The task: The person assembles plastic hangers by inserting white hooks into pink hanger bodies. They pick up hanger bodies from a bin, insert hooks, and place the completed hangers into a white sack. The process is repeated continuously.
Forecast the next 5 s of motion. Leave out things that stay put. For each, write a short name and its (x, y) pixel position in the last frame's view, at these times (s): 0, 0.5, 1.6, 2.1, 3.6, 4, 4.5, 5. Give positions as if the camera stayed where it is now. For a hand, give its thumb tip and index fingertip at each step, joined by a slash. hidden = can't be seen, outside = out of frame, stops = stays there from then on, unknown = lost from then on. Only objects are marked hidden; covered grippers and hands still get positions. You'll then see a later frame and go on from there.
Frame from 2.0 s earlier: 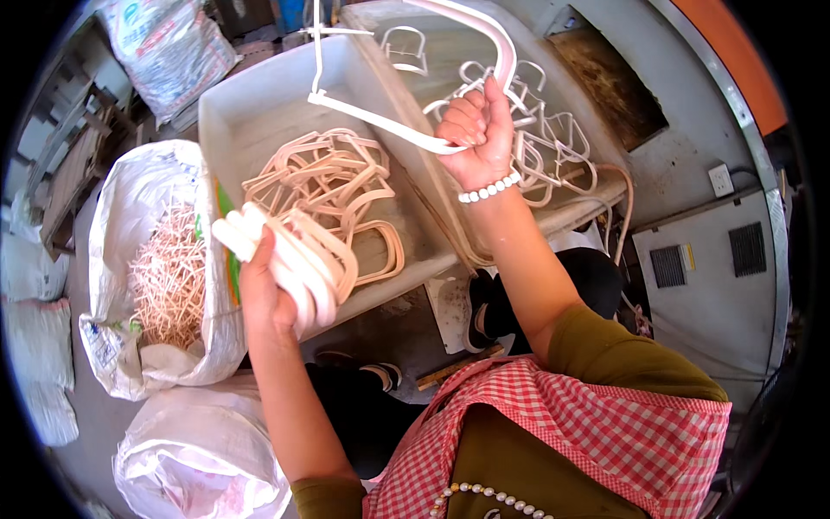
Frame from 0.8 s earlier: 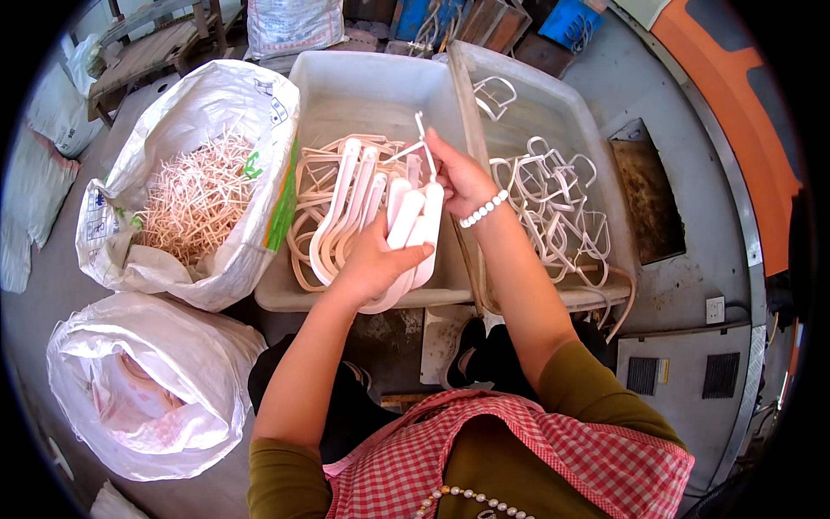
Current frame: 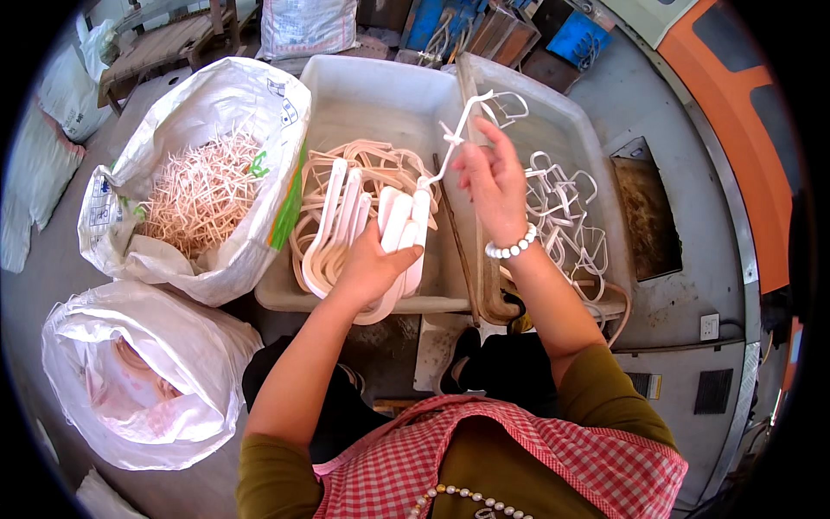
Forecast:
bunch of pale pink U-shaped plastic pieces: (373, 236) (364, 224) (409, 250) (365, 213) (406, 264) (403, 271) (409, 275) (418, 258)
left hand: (419, 250)/(403, 224) (416, 256)/(398, 231) (432, 255)/(425, 230) (421, 262)/(410, 239) (415, 245)/(417, 236) (418, 247)/(420, 237) (422, 244)/(421, 241) (366, 198)/(382, 223)
right hand: (466, 156)/(464, 139) (465, 209)/(459, 202) (510, 242)/(483, 208) (481, 261)/(488, 279) (434, 262)/(427, 253) (418, 277)/(407, 264) (415, 280)/(409, 270) (484, 303)/(475, 284)

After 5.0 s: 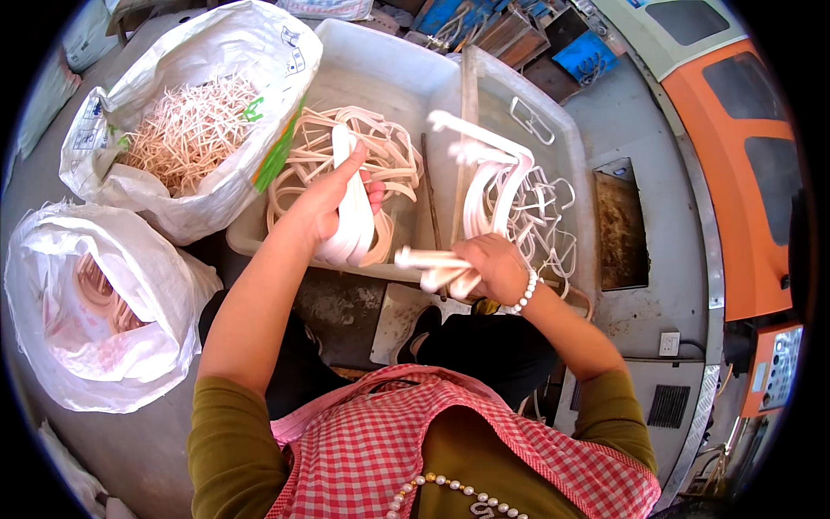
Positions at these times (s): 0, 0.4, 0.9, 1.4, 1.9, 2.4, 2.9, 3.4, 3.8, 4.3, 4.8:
bunch of pale pink U-shaped plastic pieces: (402, 214) (412, 240) (432, 253) (185, 214) (75, 303) (112, 305) (115, 283) (130, 276) (132, 266) (101, 283) (101, 283)
white woven sack with plastic liner: (108, 308) (108, 308) (108, 308) (108, 308) (103, 297) (92, 324) (87, 305) (86, 313) (89, 299) (117, 281) (99, 313)
left hand: (361, 147)/(371, 176) (418, 228)/(450, 233) (456, 280)/(476, 262) (265, 386)/(274, 295) (125, 277)/(118, 265) (173, 314)/(171, 286) (143, 290)/(151, 268) (136, 281)/(127, 256) (145, 265)/(117, 237) (103, 364)/(81, 382) (50, 297)/(25, 293)
right hand: (459, 270)/(454, 249) (442, 259)/(425, 247) (454, 199)/(427, 195) (358, 190)/(347, 145) (154, 247)/(154, 226) (133, 258)/(126, 234) (135, 232)/(126, 212) (129, 242)/(117, 222) (126, 270)/(122, 217) (353, 242)/(351, 224) (495, 223)/(497, 206)

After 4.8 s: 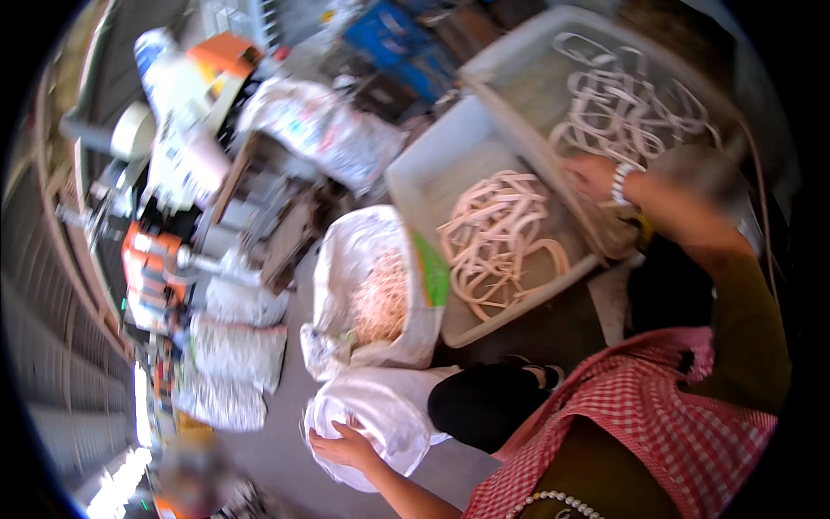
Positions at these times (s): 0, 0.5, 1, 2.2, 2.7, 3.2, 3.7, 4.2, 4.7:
left hand: (334, 426)/(314, 431) (430, 348)/(418, 336) (445, 347)/(434, 339) (463, 333)/(458, 326) (463, 329)/(459, 320) (463, 332)/(458, 324) (467, 328)/(461, 320) (471, 325)/(465, 319) (476, 326)/(471, 323)
right hand: (579, 186)/(569, 173) (621, 126)/(624, 96) (635, 91)/(646, 66) (642, 98)/(660, 73) (637, 95)/(653, 68) (630, 101)/(638, 70) (570, 35)/outside (332, 172)/(186, 70) unknown

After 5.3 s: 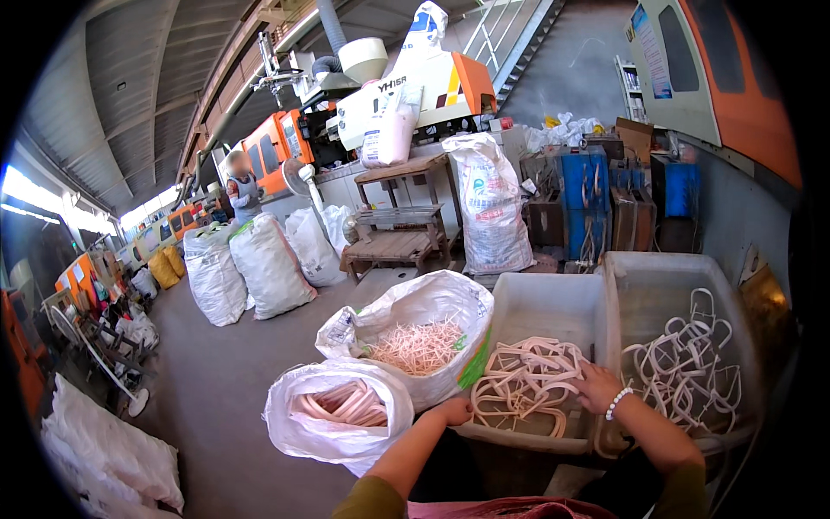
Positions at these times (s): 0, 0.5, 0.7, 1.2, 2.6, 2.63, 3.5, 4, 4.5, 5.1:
left hand: (471, 415)/(468, 411) (478, 417)/(476, 413) (485, 413)/(482, 409) (476, 414)/(475, 410) (512, 413)/(514, 407) (516, 413)/(519, 406) (536, 430)/(539, 419) (544, 410)/(550, 395) (542, 410)/(546, 397) (542, 409)/(545, 402)
right hand: (581, 399)/(574, 382) (608, 380)/(611, 351) (645, 352)/(655, 326) (624, 381)/(634, 358) (643, 404)/(652, 399) (640, 408)/(648, 401) (650, 381)/(652, 383) (686, 369)/(691, 372) unknown

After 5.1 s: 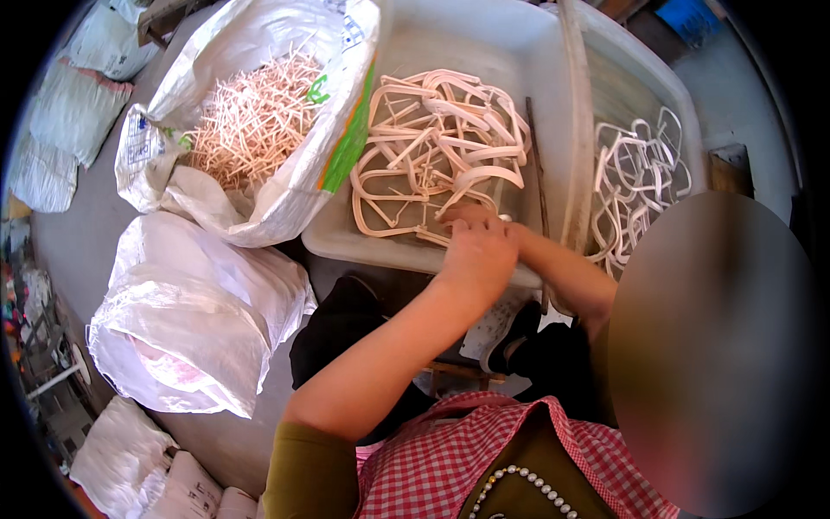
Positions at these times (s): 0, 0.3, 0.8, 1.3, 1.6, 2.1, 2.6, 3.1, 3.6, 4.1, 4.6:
bunch of pale pink U-shaped plastic pieces: (383, 208) (376, 210) (378, 206) (421, 153) (503, 168) (521, 195) (512, 219) (522, 235) (503, 318) (477, 304) (447, 221)
left hand: (494, 252)/(500, 238) (477, 242)/(480, 221) (472, 253)/(476, 228) (478, 216)/(476, 202) (454, 127)/(451, 136) (440, 141)/(444, 142) (513, 195)/(529, 202) (545, 212)/(545, 211) (497, 217)/(523, 243) (525, 265)/(516, 278) (495, 234)/(484, 237)
right hand: (453, 229)/(447, 220) (360, 194)/(366, 172) (368, 220)/(376, 217) (433, 172)/(433, 169) (528, 183)/(514, 164) (652, 196)/(643, 186) (569, 217)/(531, 219) (523, 281)/(536, 237) (502, 387)/(502, 357) (547, 208)/(538, 159) (521, 170)/(522, 164)

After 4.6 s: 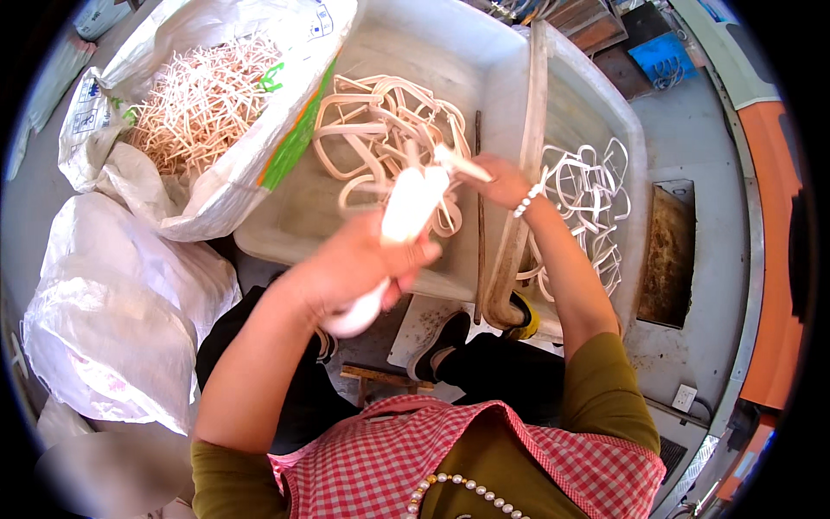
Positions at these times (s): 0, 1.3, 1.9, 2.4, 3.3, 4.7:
bunch of pale pink U-shaped plastic pieces: (393, 240) (397, 227) (396, 232) (433, 322) (356, 201) (394, 260)
left hand: (436, 252)/(423, 254) (375, 145)/(427, 166) (410, 177)/(423, 188) (481, 325)/(476, 326) (402, 175)/(399, 178) (441, 276)/(434, 248)
right hand: (461, 185)/(462, 178) (462, 198)/(464, 228) (420, 261)/(413, 278) (431, 182)/(436, 155) (460, 209)/(462, 209) (506, 221)/(498, 207)

